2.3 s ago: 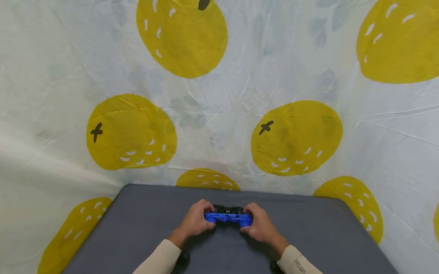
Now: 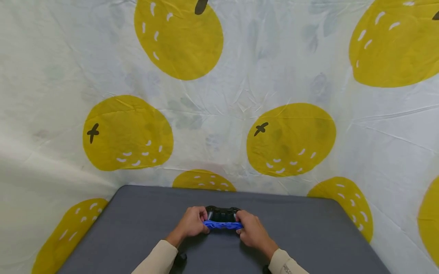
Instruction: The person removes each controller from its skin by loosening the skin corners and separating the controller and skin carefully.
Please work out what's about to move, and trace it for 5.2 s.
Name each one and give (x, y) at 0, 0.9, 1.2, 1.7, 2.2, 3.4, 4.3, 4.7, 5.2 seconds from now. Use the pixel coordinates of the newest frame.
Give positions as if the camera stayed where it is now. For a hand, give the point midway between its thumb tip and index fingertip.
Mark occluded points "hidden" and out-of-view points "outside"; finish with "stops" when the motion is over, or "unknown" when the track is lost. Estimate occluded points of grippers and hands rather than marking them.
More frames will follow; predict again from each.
blue silicone controller skin: (223, 225) (221, 225) (220, 227) (222, 226) (226, 219) (222, 231) (234, 226) (229, 219) (233, 214)
black game controller: (223, 215) (225, 209) (227, 220) (237, 215) stops
left hand: (212, 229) (212, 228) (213, 229) (213, 229) (220, 223) (227, 211) (224, 218) (219, 210) (221, 206)
right hand: (242, 229) (243, 228) (241, 229) (241, 231) (240, 218) (242, 222) (251, 210) (247, 216) (251, 211)

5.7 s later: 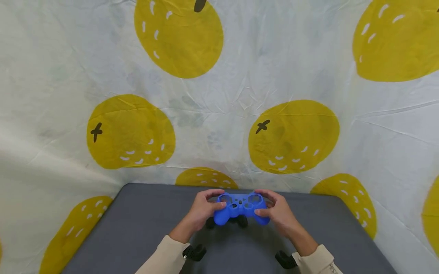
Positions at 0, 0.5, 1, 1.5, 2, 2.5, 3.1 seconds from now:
blue silicone controller skin: (241, 207) (251, 205) (260, 205) (265, 207) (271, 208) (276, 213) (277, 215)
left hand: (231, 199) (240, 198) (249, 198) (255, 200) (261, 202) (266, 206) (267, 208)
right hand: (260, 203) (268, 202) (278, 202) (282, 204) (288, 206) (292, 211) (293, 213)

